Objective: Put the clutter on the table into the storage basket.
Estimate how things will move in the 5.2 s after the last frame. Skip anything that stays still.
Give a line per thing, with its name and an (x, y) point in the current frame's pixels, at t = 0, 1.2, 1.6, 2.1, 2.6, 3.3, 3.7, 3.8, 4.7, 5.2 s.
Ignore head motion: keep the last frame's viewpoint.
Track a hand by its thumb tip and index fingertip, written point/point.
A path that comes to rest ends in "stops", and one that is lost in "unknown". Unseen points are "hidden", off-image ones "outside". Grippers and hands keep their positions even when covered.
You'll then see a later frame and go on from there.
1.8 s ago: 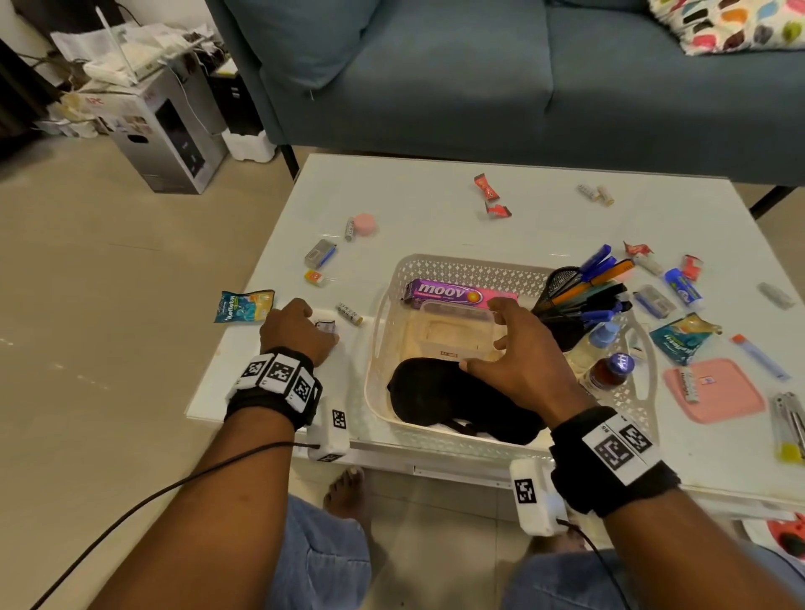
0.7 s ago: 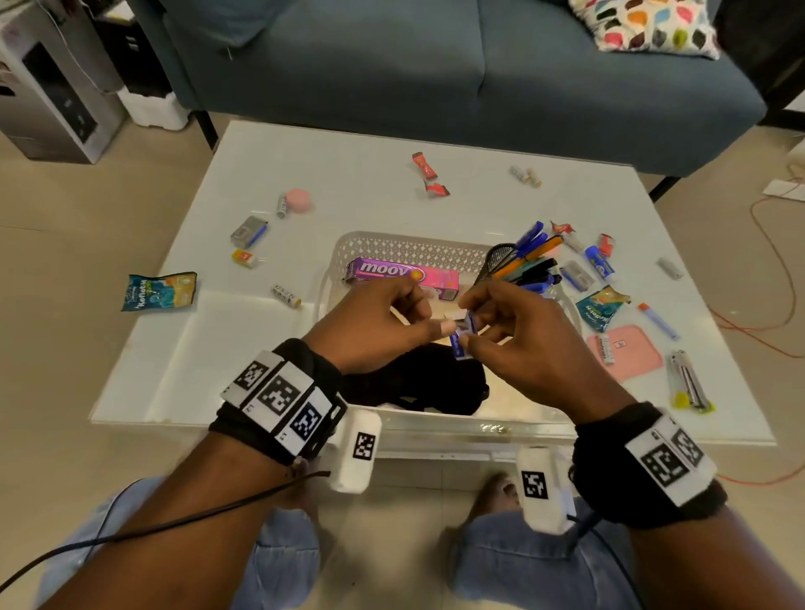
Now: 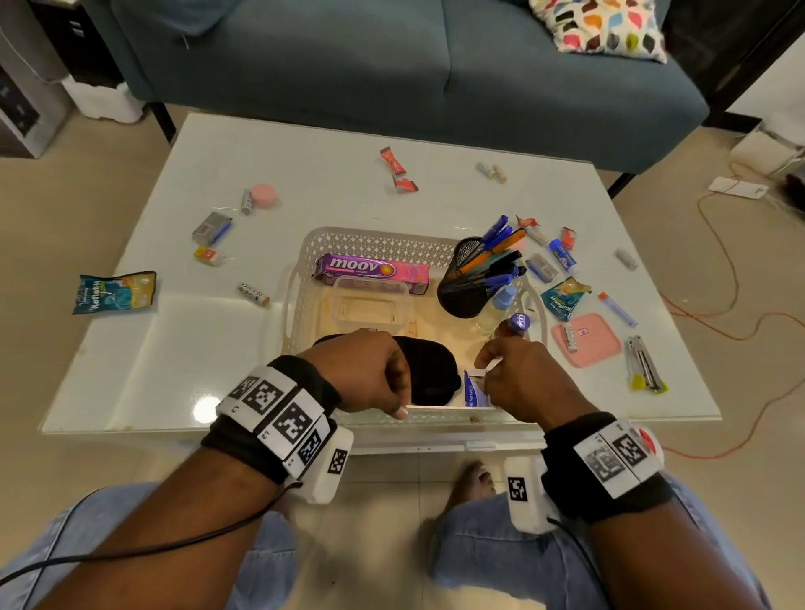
teal and yellow sachet: (114, 292) (133, 290) (126, 278) (403, 318) (419, 310) (439, 323) (435, 318) (430, 316) (416, 311) (428, 314)
left hand: (409, 412)/(407, 406) (133, 282)/(82, 278) (126, 262)/(100, 257) (385, 307)/(386, 294) (400, 303)/(400, 293) (432, 390)/(408, 376) (397, 339)/(374, 327) (392, 338)/(368, 325) (424, 408)/(405, 407) (434, 413)/(400, 409)
right hand: (488, 380)/(479, 368) (410, 375)/(416, 362) (408, 375)/(416, 362) (425, 345)/(428, 338) (425, 314)/(436, 281) (452, 332)/(444, 295) (453, 323)/(437, 295) (450, 326)/(433, 293) (431, 353)/(421, 341) (569, 232)/(568, 234)

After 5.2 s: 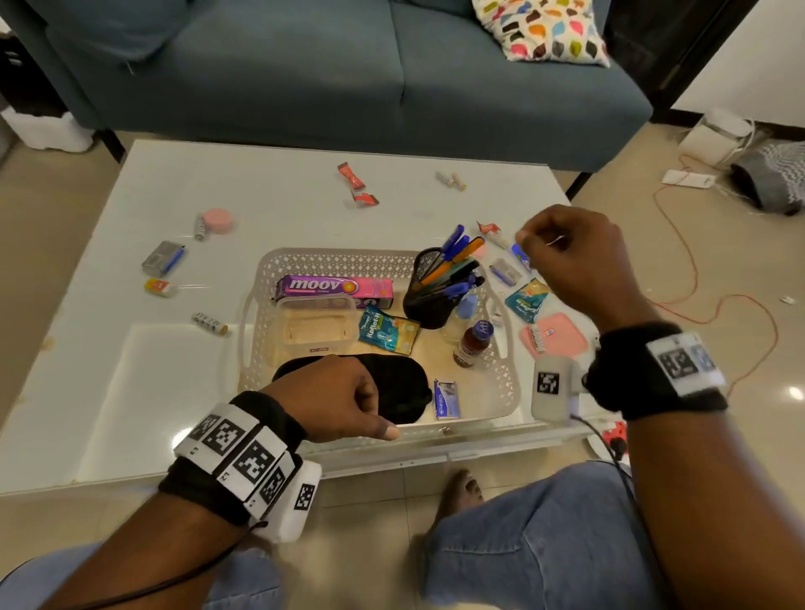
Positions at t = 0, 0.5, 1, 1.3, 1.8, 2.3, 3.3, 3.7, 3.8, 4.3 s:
teal and yellow sachet: (527, 299) (523, 299) (547, 270) (500, 231) (387, 356) (407, 325) (386, 332) (378, 325) (378, 320) (366, 331)
left hand: (401, 432)/(367, 431) (402, 432)/(366, 428) (401, 431)/(368, 427) (403, 423)/(382, 407) (368, 331)/(369, 323) (379, 318)/(391, 305) (345, 375)/(333, 363) (374, 428)/(371, 428) stops
right hand: (520, 237)/(520, 240) (524, 298)/(549, 291) (552, 274)/(568, 263) (501, 243)/(508, 229) (405, 347)/(390, 332) (447, 318)/(447, 316) (396, 363)/(379, 338) (386, 371)/(366, 333) (378, 366)/(367, 329) (394, 362)/(369, 347)

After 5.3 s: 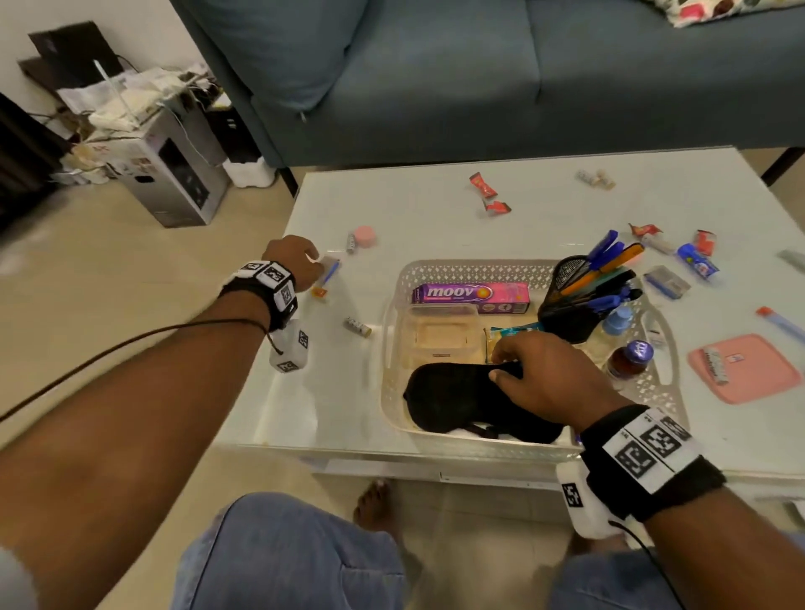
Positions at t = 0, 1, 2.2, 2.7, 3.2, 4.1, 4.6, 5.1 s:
small blue and white staple box: (327, 269) (474, 309) (445, 394) (430, 410) hidden hidden hidden hidden
silver and yellow stapler: outside outside outside outside outside outside (710, 259) (537, 375)
left hand: (328, 267)/(315, 263) (485, 317)/(488, 291) (394, 336)/(392, 314) (409, 333)/(402, 312) (565, 436)/(545, 436) (566, 455)/(558, 454) (566, 454)/(549, 452) (559, 450)/(530, 447)
right hand: (492, 373)/(496, 365) (509, 337)/(507, 321) (454, 398)/(449, 382) (440, 414)/(441, 391) (674, 298)/(681, 302) outside (672, 269)/(693, 286) (525, 389)/(556, 368)

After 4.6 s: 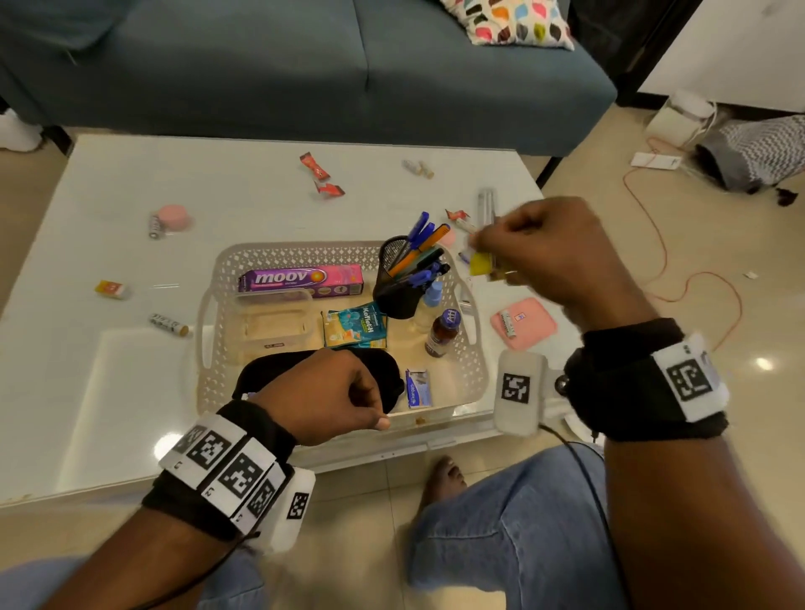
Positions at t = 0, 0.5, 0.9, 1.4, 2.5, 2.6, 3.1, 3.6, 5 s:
silver and yellow stapler: (484, 233) (369, 351) (374, 370) (381, 376) stops
slim pencil lead case with orange cap: (548, 290) (548, 290) (548, 290) hidden (540, 226) (512, 215) (403, 233) hidden hidden
left hand: (394, 420)/(380, 421) (388, 417)/(365, 420) (378, 417)/(346, 423) stops
right hand: (460, 242)/(477, 257) (360, 366)/(386, 342) (359, 377)/(389, 345) (464, 250)/(484, 264) (545, 217)/(542, 205) (506, 206)/(509, 183) (410, 226)/(410, 225) (401, 244)/(401, 244) (488, 283)/(505, 292)

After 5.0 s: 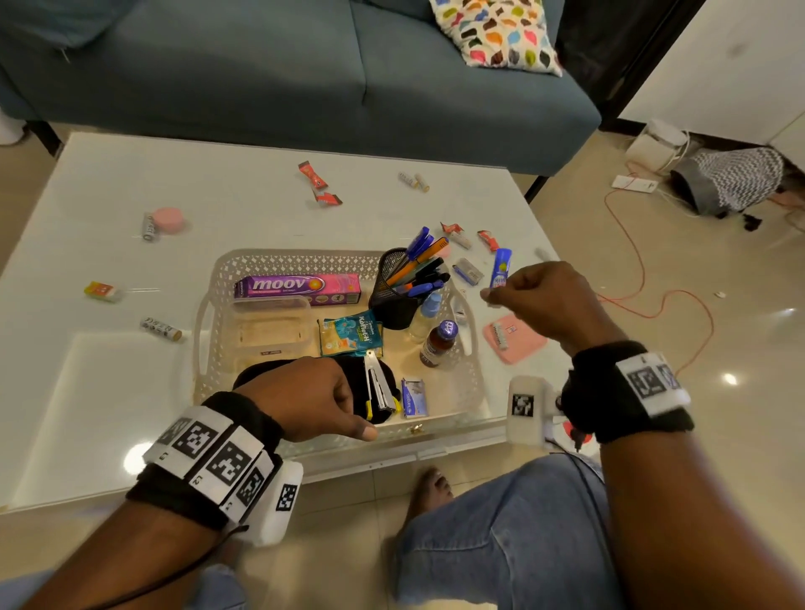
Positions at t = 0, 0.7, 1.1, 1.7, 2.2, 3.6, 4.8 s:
blue glue stick: (501, 269) (442, 377) (436, 385) stops
small blue and white staple box: (468, 272) (468, 272) (468, 272) (463, 271) (473, 236) (417, 390) (418, 387)
small round pink container: hidden hidden hidden hidden hidden (467, 254) (444, 250)
left hand: (380, 430)/(346, 432) (378, 427)/(344, 428) (382, 431)/(346, 434) (381, 429)/(351, 431) (381, 418)/(367, 392) (427, 413)/(421, 398) (446, 404)/(425, 417)
right hand: (486, 296)/(501, 305) (440, 394)/(464, 362) (478, 302)/(496, 305) (463, 279)/(473, 272) (465, 244)/(472, 239) (483, 277)/(476, 289) (437, 263)/(438, 241)

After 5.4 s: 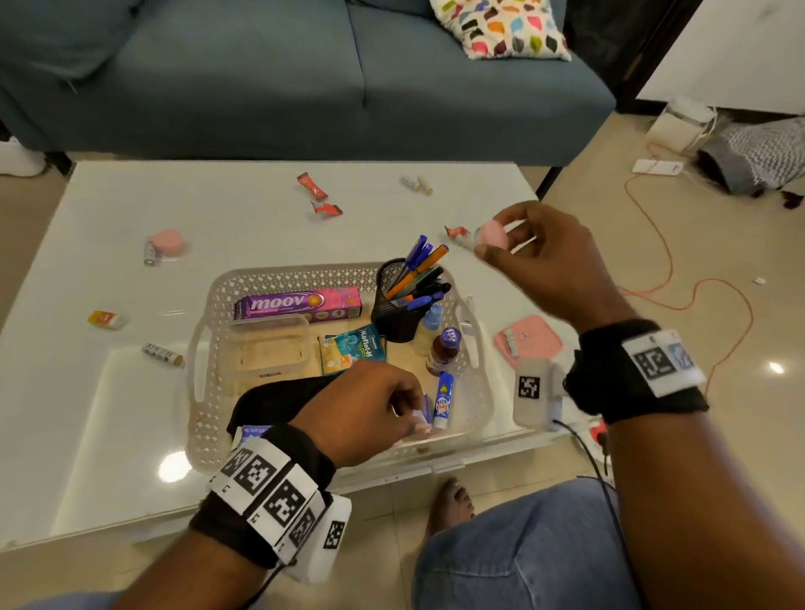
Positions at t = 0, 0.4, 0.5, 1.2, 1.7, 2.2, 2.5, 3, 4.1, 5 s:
small round pink container: (493, 236) (407, 333) (391, 340) (398, 351) (417, 343) (414, 348) (412, 351) stops
small round pink container: (169, 243) (169, 243) (169, 243) (169, 243) (169, 243) (169, 243) (169, 243) (169, 243) (169, 238) (316, 316)
left hand: (418, 417)/(419, 412) (380, 357)/(388, 309) (387, 354)/(394, 314) (417, 362)/(412, 339) (422, 347)/(413, 343) (417, 364)/(408, 364) (420, 360)/(411, 358) (350, 373)/(332, 381) (174, 242)/(164, 215) (331, 337)/(323, 302)
right hand: (475, 250)/(491, 227) (397, 353)/(398, 317) (383, 359)/(386, 323) (479, 286)/(481, 257) (489, 271)/(488, 262) (497, 263)/(495, 259) (490, 268)/(488, 264) (464, 287)/(462, 286) (362, 350)/(359, 348) (378, 309)/(376, 308)

